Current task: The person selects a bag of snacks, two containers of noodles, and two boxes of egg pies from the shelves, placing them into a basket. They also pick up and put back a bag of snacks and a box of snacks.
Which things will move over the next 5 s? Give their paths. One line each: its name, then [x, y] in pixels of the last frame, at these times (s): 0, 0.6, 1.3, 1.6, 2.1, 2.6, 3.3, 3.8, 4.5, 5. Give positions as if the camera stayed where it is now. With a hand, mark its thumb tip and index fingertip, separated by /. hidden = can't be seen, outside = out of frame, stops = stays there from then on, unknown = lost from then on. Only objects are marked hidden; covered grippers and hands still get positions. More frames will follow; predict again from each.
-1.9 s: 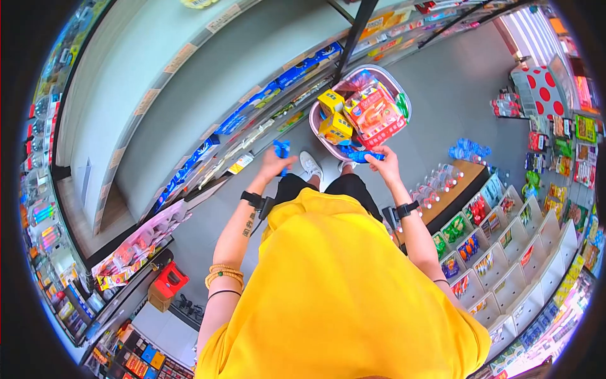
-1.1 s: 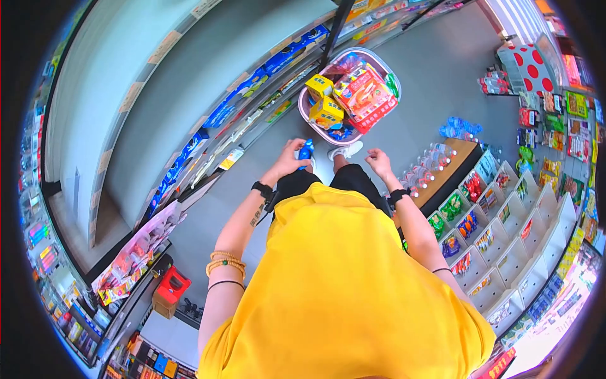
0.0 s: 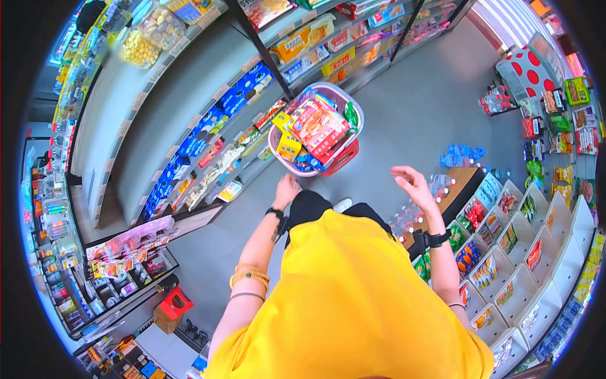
left hand: [297, 185]/[293, 180] [272, 239]/[267, 239] [273, 231]/[268, 224] [265, 208]/[261, 206] [260, 236]/[260, 238] [264, 243]/[264, 244] [262, 233]/[262, 233] [264, 246]/[265, 247] [266, 230]/[266, 231] [265, 234]/[265, 235]

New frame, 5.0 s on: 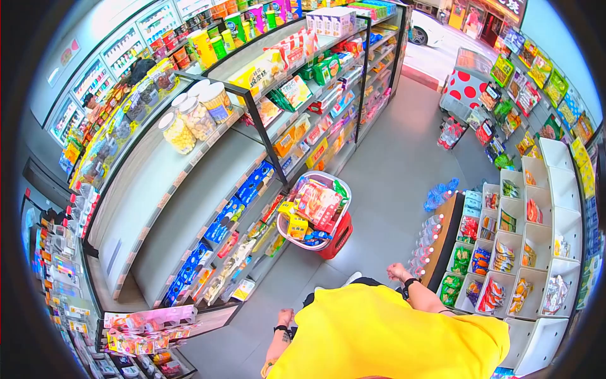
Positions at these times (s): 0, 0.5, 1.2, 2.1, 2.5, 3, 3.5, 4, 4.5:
left hand: [293, 308]/[292, 310] [291, 304]/[290, 304] [289, 303]/[289, 303] [291, 306]/[290, 307] [293, 308]/[292, 308] [292, 308]/[292, 309] [285, 315]/[285, 316] [278, 333]/[277, 333] [286, 292]/[286, 293]
right hand: [386, 269]/[386, 270] [387, 273]/[388, 273] [385, 274]/[386, 275] [381, 268]/[382, 268] [383, 269]/[384, 270] [385, 271]/[385, 272] [377, 267]/[378, 266] [345, 203]/[346, 193] [344, 197]/[343, 196]

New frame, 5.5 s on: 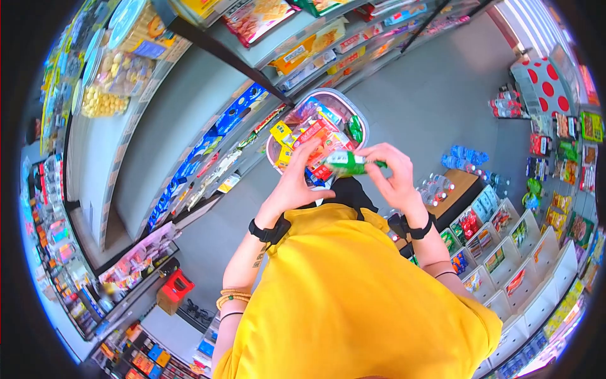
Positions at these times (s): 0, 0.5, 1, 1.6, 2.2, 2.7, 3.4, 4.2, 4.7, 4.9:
green snack bag: [348, 163] [253, 224] [244, 268] [232, 300] [221, 304] [212, 295] [199, 284] [158, 234] [125, 214] [130, 208]
left hand: [332, 192]/[323, 144] [275, 236]/[254, 214] [241, 276]/[231, 266] [221, 307]/[218, 295] [207, 314]/[205, 302] [199, 299]/[195, 291] [182, 286]/[184, 278] [172, 257]/[164, 253] [123, 230]/[118, 223] [128, 224]/[122, 216]
right hand: [370, 164]/[370, 159] [295, 242]/[268, 210] [275, 277]/[270, 259] [253, 313]/[250, 300] [240, 312]/[234, 298] [224, 306]/[218, 292] [210, 295]/[197, 278] [168, 248]/[157, 229] [131, 226]/[122, 208] [136, 218]/[128, 202]

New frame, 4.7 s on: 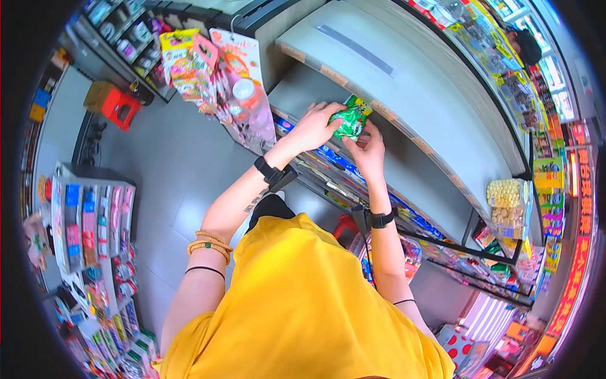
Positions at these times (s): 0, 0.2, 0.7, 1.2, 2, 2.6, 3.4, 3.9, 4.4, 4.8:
green snack bag: [351, 118] [346, 117] [348, 120] [348, 120] [348, 120] [348, 120] [348, 120] [348, 120] [349, 121] [337, 115]
green snack bag: [412, 286] [412, 286] [412, 286] [412, 286] [404, 278] [456, 290] [330, 216] [377, 167] [374, 145] [357, 135]
left hand: [340, 123]/[343, 108] [332, 121]/[339, 106] [341, 123]/[351, 110] [346, 225]/[337, 218] [369, 284]/[369, 272] [380, 291]/[382, 277] [328, 235]/[327, 204] [337, 161]/[347, 137] [352, 135]/[363, 118] [343, 121]/[346, 101]
right hand: [345, 138]/[365, 119] [342, 137]/[361, 121] [365, 155]/[377, 147] [369, 280]/[369, 280] [399, 284]/[401, 285] [454, 300]/[457, 296] [319, 254]/[338, 212] [367, 187]/[383, 170] [376, 150]/[388, 135] [364, 134]/[367, 127]

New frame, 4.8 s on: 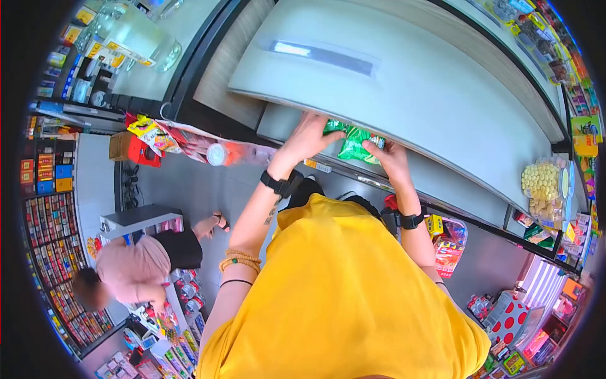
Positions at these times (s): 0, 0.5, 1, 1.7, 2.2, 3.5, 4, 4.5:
green snack bag: [360, 144] [350, 138] [346, 138] [346, 140] [348, 140] [352, 137] stops
left hand: [339, 135]/[337, 109] [334, 133]/[339, 116] [323, 144]/[332, 115] [341, 148]/[335, 111] [348, 151]/[344, 111] [322, 165]/[322, 145] [319, 171]/[322, 155] [315, 176]/[320, 160]
right hand: [365, 145]/[369, 132] [354, 144]/[367, 124] [349, 145]/[363, 132] [359, 143]/[376, 129] [358, 143]/[369, 130] [289, 313]/[293, 313] outside [314, 375]/[340, 362]

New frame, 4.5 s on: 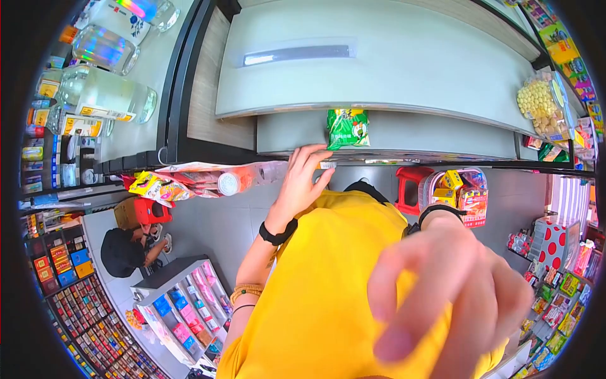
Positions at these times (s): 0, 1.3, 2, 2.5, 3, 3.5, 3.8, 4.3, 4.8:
large red snack bag: [472, 206] [472, 206] [472, 206] [472, 206] [472, 206] [469, 206] [472, 207] [495, 211] [510, 157]
left hand: [331, 171]/[330, 154] [334, 198]/[333, 188] [362, 212]/[357, 208] [351, 217]/[345, 216] [387, 206]/[382, 204] [401, 232]/[394, 230] [425, 241]/[418, 237] [492, 235]/[484, 218] [506, 184]/[493, 157]
right hand: [429, 353]/[448, 328] [407, 247]/[405, 249] [421, 276]/[420, 276] [441, 259]/[440, 257] [482, 226]/[491, 219] [478, 216]/[479, 204] [481, 214]/[483, 204] [509, 219]/[504, 202] [527, 175]/[523, 156]

